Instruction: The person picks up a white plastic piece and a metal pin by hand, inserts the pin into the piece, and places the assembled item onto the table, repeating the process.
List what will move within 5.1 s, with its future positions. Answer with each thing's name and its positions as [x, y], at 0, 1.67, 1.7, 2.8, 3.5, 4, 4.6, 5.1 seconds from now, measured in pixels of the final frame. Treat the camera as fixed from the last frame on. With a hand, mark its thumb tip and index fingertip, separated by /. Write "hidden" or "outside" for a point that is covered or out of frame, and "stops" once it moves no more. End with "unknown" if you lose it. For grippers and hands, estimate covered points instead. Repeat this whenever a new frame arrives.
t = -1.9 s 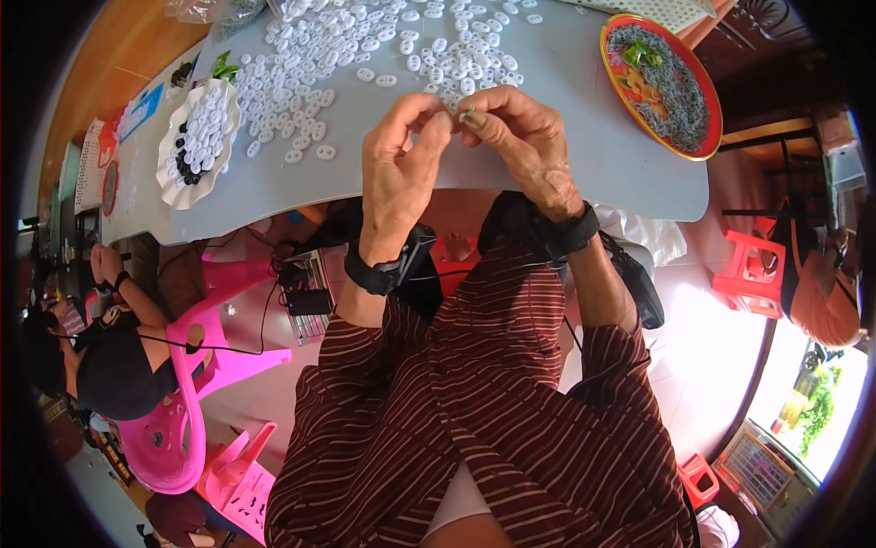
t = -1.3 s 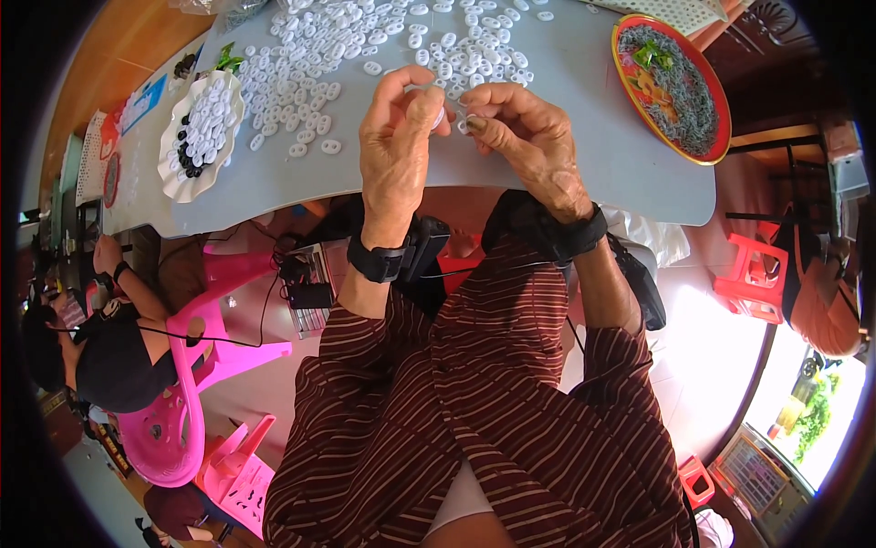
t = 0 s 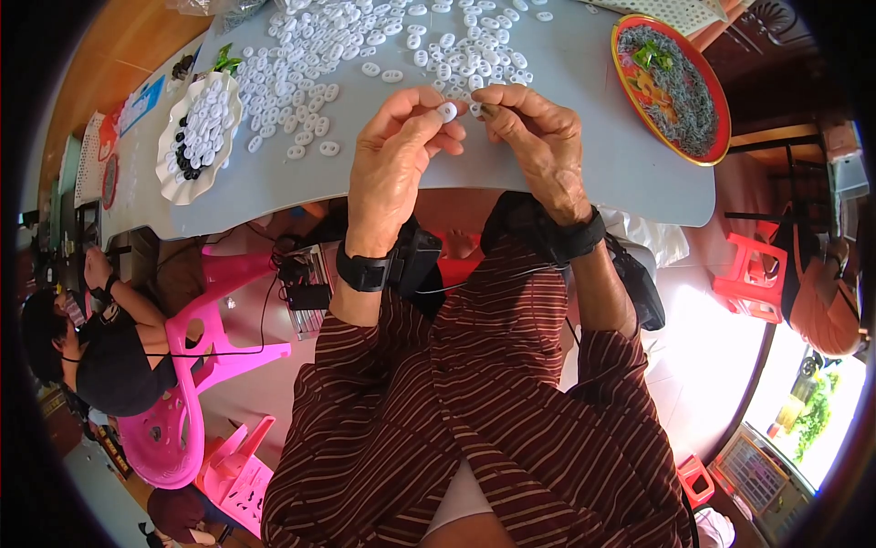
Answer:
white oval plastic shell: [448, 111] [448, 104] [449, 104] [462, 105] [468, 107] [466, 105] [457, 123] [458, 131]
small white plastic insert: [476, 110] [471, 121] [471, 119] [462, 125] hidden hidden [461, 134] hidden
left hand: [436, 111]/[445, 97] [433, 104]/[440, 96] [434, 103]/[440, 96] [452, 106]/[442, 82] [460, 100]/[460, 110] [457, 108]/[460, 106] [442, 119]/[447, 130] [442, 123]/[440, 136]
right hand: [489, 110]/[476, 98] [474, 125]/[474, 103] [473, 127]/[475, 104] [477, 123]/[464, 95] [473, 120]/[465, 95] [476, 118]/[470, 94] [454, 145]/[450, 108] [452, 151]/[456, 116]

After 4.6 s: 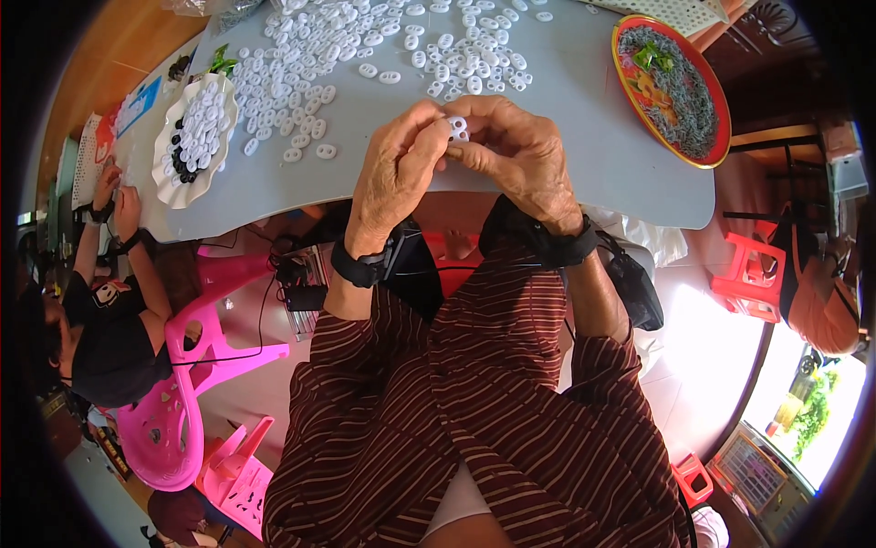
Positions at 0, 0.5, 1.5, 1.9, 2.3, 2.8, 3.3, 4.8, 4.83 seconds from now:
left hand: [440, 122]/[445, 133] [440, 126]/[438, 138] [444, 126]/[438, 135] [446, 128]/[438, 134] [447, 120]/[447, 128] [419, 116]/[421, 121] [417, 122]/[419, 123] [425, 127]/[420, 126] [426, 127]/[420, 126]
right hand: [453, 148]/[449, 110] [450, 154]/[455, 119] [452, 148]/[463, 125] [453, 147]/[465, 129] [462, 144]/[464, 122] outside [393, 32]/[380, 25] [386, 48]/[387, 44] [386, 48]/[386, 44]

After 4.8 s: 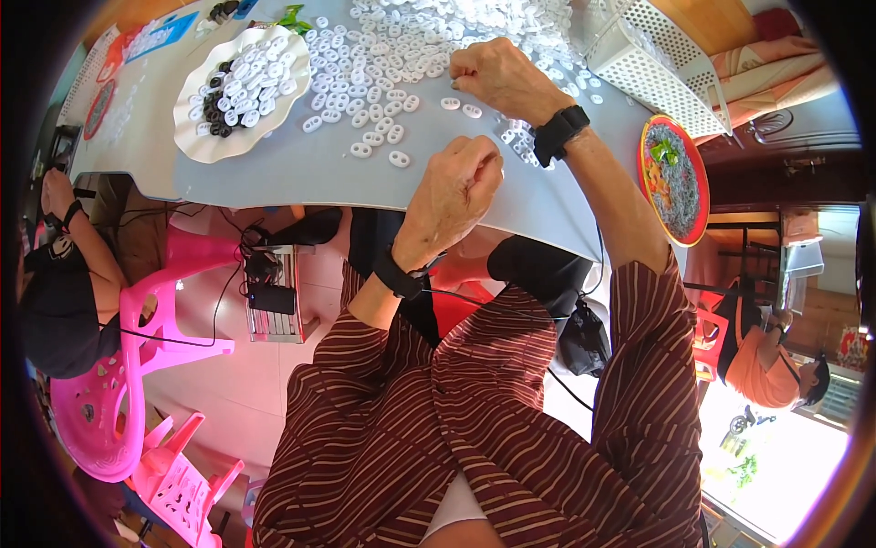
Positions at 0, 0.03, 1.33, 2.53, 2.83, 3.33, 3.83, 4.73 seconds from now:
white two-hole plastic piece: hidden hidden [492, 148] [474, 153] [474, 155] [477, 155] [477, 153] [469, 154]
left hand: [493, 166]/[489, 164] [494, 167]/[489, 165] [487, 150]/[487, 148] [466, 151]/[468, 152] [467, 154]/[467, 154] [468, 159]/[468, 157] [468, 155]/[467, 156] [459, 155]/[459, 151]
right hand: [463, 79]/[464, 75] [463, 78]/[463, 75] [502, 155]/[494, 144] [516, 120]/[507, 111] [522, 110]/[513, 102] [500, 104]/[494, 100] [506, 126]/[500, 123] [579, 143]/[573, 139]

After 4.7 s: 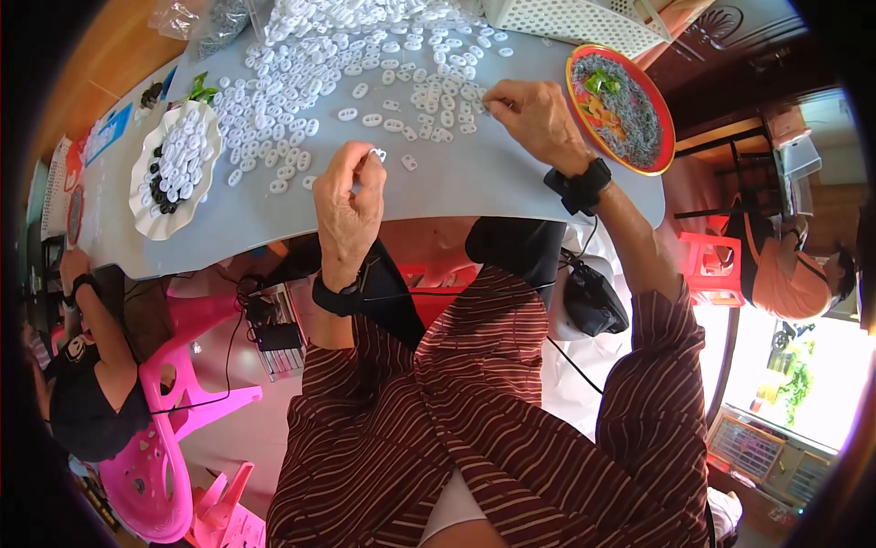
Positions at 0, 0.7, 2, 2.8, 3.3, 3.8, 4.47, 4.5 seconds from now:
white two-hole plastic piece: [379, 155] [373, 155] [375, 155] [417, 158] stops
left hand: [370, 160]/[369, 155] [365, 155]/[365, 155] [369, 157]/[369, 156] [411, 161]/[411, 166] stops
right hand: [497, 103]/[491, 101] [609, 97]/[607, 95] [587, 97]/[590, 92] [429, 145]/[422, 144] [432, 145]/[423, 134] [428, 147]/[423, 133] stops

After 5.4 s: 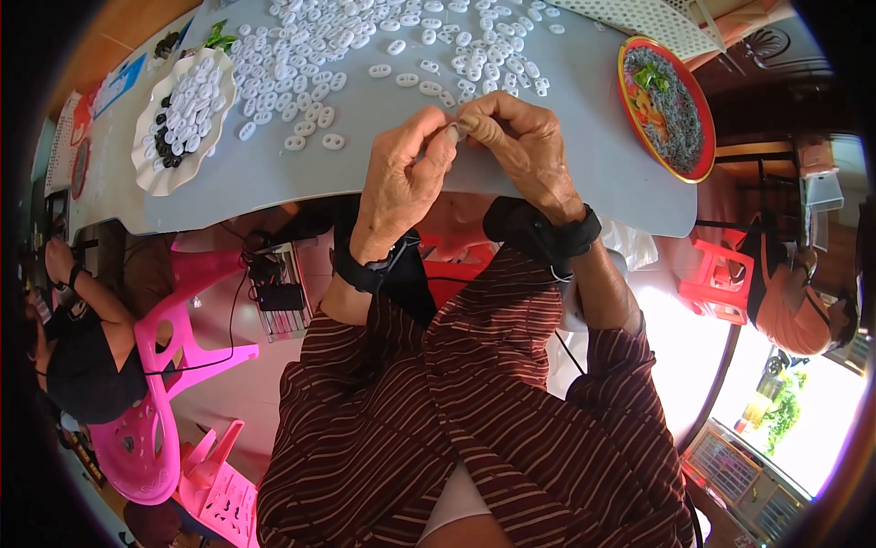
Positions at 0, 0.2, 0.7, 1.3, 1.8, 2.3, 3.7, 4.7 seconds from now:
white two-hole plastic piece: [454, 130] [456, 132] [452, 118] [439, 126] [433, 135] [427, 148] [430, 125] [432, 137]
left hand: [450, 131]/[445, 139] [451, 133]/[447, 140] [447, 120]/[446, 127] [433, 125]/[431, 131] [425, 138]/[425, 135] [423, 148]/[424, 145] [423, 119]/[428, 123] [419, 136]/[428, 131]
right hand: [465, 119]/[461, 124] [467, 119]/[461, 121] [466, 114]/[462, 116] [452, 119]/[446, 120] [454, 140]/[449, 114] [457, 148]/[451, 116] [650, 133]/[659, 115] [667, 114]/[666, 110]

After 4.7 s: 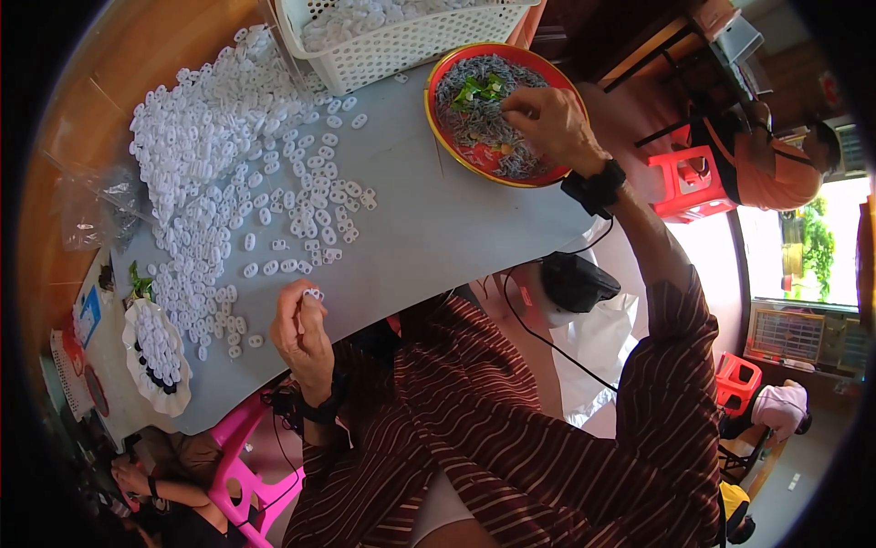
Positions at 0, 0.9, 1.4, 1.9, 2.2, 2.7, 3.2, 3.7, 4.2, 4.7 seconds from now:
white two-hole plastic piece: [315, 295] [312, 294] [330, 286] [324, 313] [331, 304] [335, 304] [338, 303] stops
bunch of white plastic pieces: [320, 207] [320, 207] [320, 207] [320, 207] [320, 207] [291, 215] [256, 240] [234, 245] [234, 245] [226, 242]
left hand: [305, 301]/[310, 291] [306, 297]/[308, 289] [326, 291]/[323, 283] [322, 319]/[317, 310] [329, 312]/[325, 308] [335, 311]/[330, 306] [339, 312]/[332, 307] stops
right hand: [513, 115]/[512, 109] [494, 132]/[495, 109] [468, 138]/[459, 110] [338, 298]/[304, 269] [321, 250]/[290, 212] [319, 230]/[297, 180] [304, 264]/[283, 220] [289, 225]/[283, 193] [334, 200]/[327, 152] [246, 235]/[233, 210]

